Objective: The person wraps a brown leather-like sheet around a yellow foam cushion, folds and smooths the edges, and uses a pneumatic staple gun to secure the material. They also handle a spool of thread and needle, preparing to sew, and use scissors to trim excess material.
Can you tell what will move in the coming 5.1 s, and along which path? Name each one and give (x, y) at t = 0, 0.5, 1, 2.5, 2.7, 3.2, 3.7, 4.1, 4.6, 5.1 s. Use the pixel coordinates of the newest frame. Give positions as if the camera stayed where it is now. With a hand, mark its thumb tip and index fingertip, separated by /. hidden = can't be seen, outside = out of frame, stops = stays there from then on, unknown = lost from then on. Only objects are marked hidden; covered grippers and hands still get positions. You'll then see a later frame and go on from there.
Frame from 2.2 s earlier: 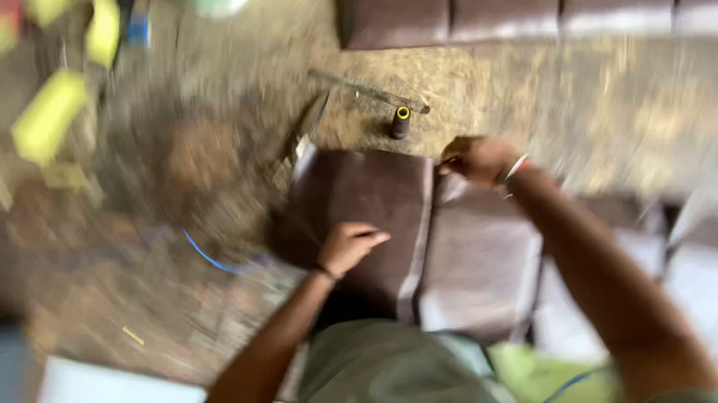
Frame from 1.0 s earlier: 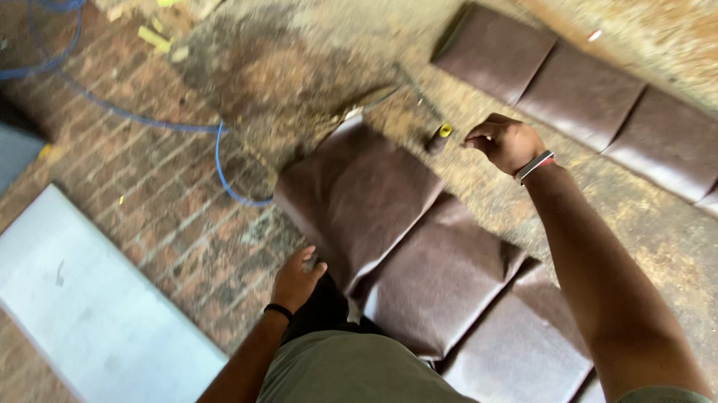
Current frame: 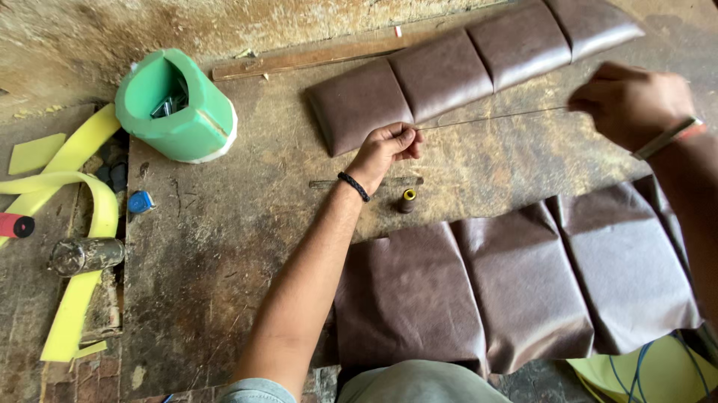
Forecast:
length of dark thread: (494, 116) (539, 106) (468, 122) (361, 178) (423, 133) (491, 113) (455, 159) (387, 139) (357, 126) (279, 181)
left hand: (412, 132)/(421, 141) (396, 117)/(407, 120) (455, 120)/(456, 125) (329, 181)/(330, 153) (413, 144)/(427, 146) (358, 102)/(371, 108) (325, 131)/(340, 138) (384, 151)/(391, 150) (263, 181)/(268, 183) (260, 178)/(260, 177)
right hand: (582, 102)/(574, 101) (654, 102)/(655, 99) (478, 150)/(477, 88) (370, 158)/(367, 153) (413, 116)/(415, 123) (606, 122)/(606, 128) (535, 139)/(540, 140) (389, 126)/(391, 125) (453, 75)/(455, 69) (358, 239)/(356, 240)

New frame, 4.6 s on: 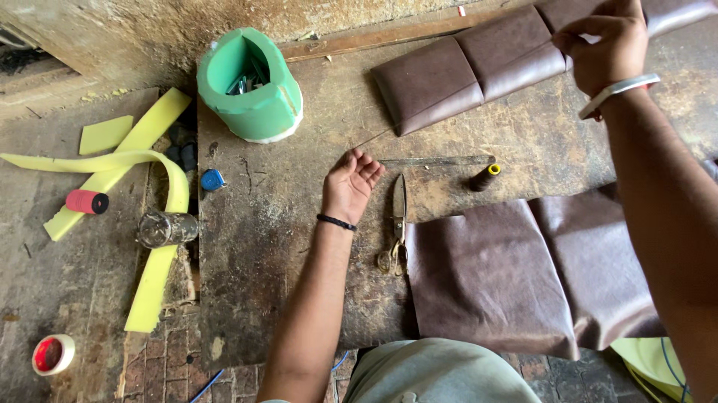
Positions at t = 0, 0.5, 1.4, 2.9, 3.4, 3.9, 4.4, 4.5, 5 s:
brass-handled scissors: (399, 227) (399, 227) (409, 235) (372, 263) stops
loose brown leather cushion cover: (611, 263) (611, 263) (611, 263) (611, 263) (641, 290) (626, 285) (642, 277) (646, 261) (646, 261)
length of dark thread: (454, 95) (355, 158) (343, 166) (462, 279) (545, 295) (524, 294) hidden hidden hidden
left hand: (354, 153)/(360, 155) (335, 156)/(337, 154) (308, 160)/(312, 160) (464, 282)/(457, 282) (533, 238)/(528, 239) (502, 238)/(499, 235) (507, 226)/(516, 216) (508, 228)/(519, 217) (448, 245)/(451, 238)
right hand: (557, 42)/(561, 34) (434, 217)/(429, 219) (402, 266)/(413, 255) (464, 292)/(470, 264) (566, 360)/(566, 355) (550, 363)/(548, 352) (560, 381)/(561, 374) (585, 392)/(583, 386) (474, 190)/(485, 162)

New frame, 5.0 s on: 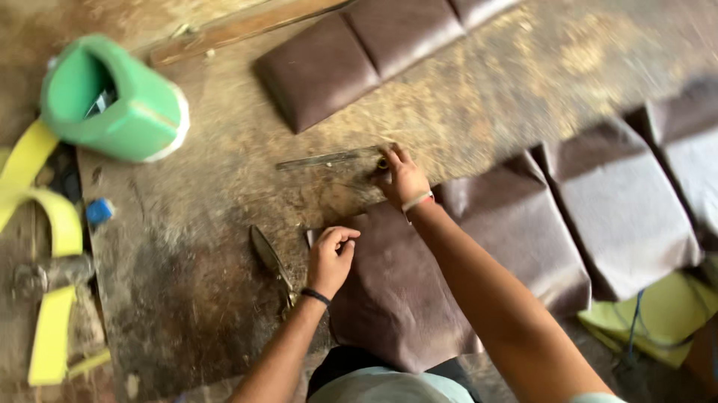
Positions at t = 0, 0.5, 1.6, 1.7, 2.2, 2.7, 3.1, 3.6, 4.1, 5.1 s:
brown thread spool with yellow core: (384, 169) (338, 138) (268, 207) (270, 232) stops
length of dark thread: hidden hidden hidden hidden (207, 173) (211, 161) (275, 190) (357, 228) (408, 292) (379, 246)
left hand: (351, 242)/(353, 234) (334, 191)/(347, 192) (201, 230)/(214, 225) (210, 222)/(220, 215) (194, 196)/(196, 190) (195, 207)/(198, 204) (170, 202)/(171, 199) (339, 192)/(338, 191) (383, 222)/(381, 219) (304, 183)/(305, 182)
right hand: (373, 177)/(380, 145) (356, 132)/(354, 124) (262, 209)/(254, 171) (223, 224)/(201, 194) (215, 151)/(216, 148) (219, 107)/(219, 102) (309, 209)/(303, 220) (383, 266)/(376, 262) (441, 370)/(437, 370) (462, 310)/(458, 313)

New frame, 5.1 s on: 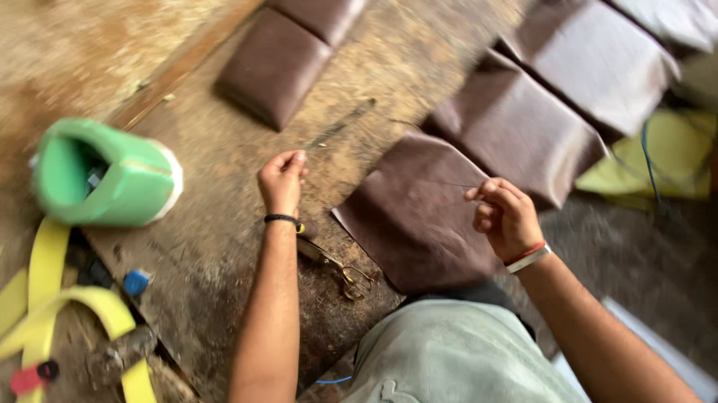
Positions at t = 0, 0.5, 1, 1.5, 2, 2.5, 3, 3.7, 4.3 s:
length of dark thread: (393, 174) (250, 180) (187, 162) (341, 62) (284, 71) (166, 174) (97, 234) (140, 231) (184, 215)
left hand: (301, 154)/(302, 154) (220, 239)/(183, 221) (176, 193)/(196, 195) (208, 157)/(222, 157) (168, 167)/(185, 160) (123, 173)/(148, 175) outside/(5, 323) (35, 330)/(45, 321) (168, 220)/(140, 177)
right hand: (491, 189)/(488, 193) (237, 150)/(237, 144) (183, 119)/(188, 121) outside outside (169, 173)/(176, 181) (192, 142)/(195, 151) (226, 150)/(234, 150) (161, 186)/(158, 184)

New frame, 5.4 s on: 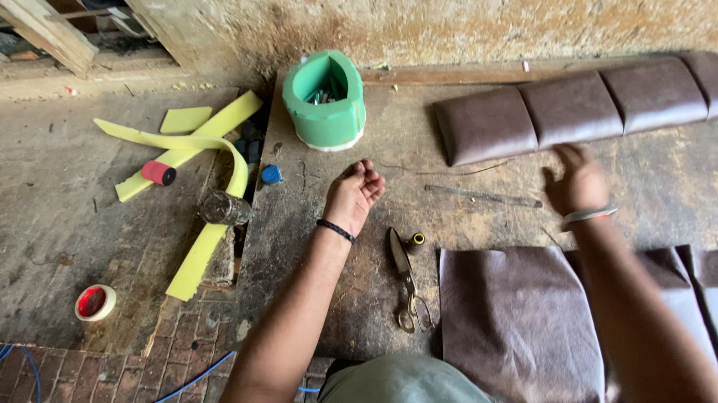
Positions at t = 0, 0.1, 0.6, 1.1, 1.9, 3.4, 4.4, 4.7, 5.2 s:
brass-handled scissors: (407, 281) (407, 281) (409, 279) (404, 310) (382, 284) (370, 290) stops
loose brown leather cushion cover: (639, 325) (639, 325) (639, 325) (639, 325) (639, 325) (639, 325) (635, 357) (634, 351) (647, 330)
length of dark thread: (443, 171) (396, 180) (346, 189) (334, 196) (326, 204) (661, 364) (635, 350) hidden hidden
left hand: (362, 168)/(371, 169) (360, 170)/(367, 168) (339, 183)/(347, 183) (334, 190)/(342, 195) (324, 197)/(331, 203) (639, 276)/(637, 281) (623, 277)/(618, 274) (626, 267)/(619, 266) (598, 258)/(598, 245)
right hand: (547, 175)/(550, 163) (491, 218)/(488, 199) (413, 321)/(420, 299) (397, 342)/(406, 358) (371, 315)/(377, 335) outside outside outside outside

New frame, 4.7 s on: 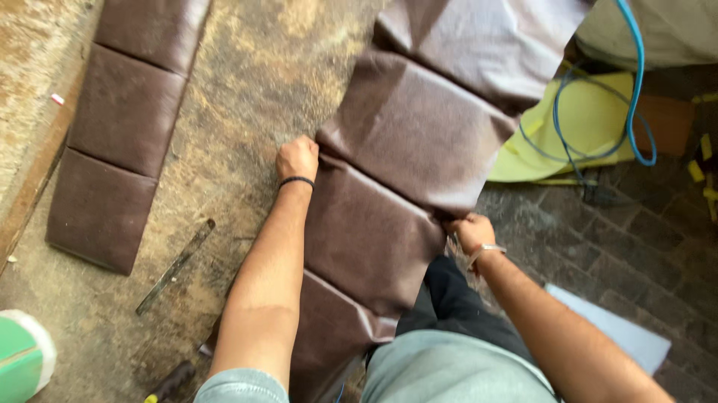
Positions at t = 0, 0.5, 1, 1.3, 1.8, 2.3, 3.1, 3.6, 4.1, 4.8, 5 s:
brown thread spool with yellow core: (172, 383) (172, 383) (172, 383) (172, 383) (153, 366) (154, 367) outside stops
loose brown leather cushion cover: (384, 188) (367, 170) stops
length of dark thread: hidden hidden hidden hidden hidden hidden outside outside (23, 395) (227, 328) (239, 313)
left hand: (314, 140)/(312, 143) (277, 173)/(266, 163) (224, 369)/(220, 363) (191, 393)/(186, 388) (216, 325)/(216, 326) (135, 381)/(141, 376) outside (94, 385)/(100, 379) outside/(130, 402) (287, 380)/(293, 376) (322, 364)/(325, 361)
right hand: (447, 222)/(447, 220) (512, 184)/(517, 177) (262, 256)/(259, 250) (183, 340)/(165, 339) (172, 352)/(160, 341) (172, 361)/(158, 343) outside outside outside (170, 285)/(175, 277) (169, 280)/(175, 274)

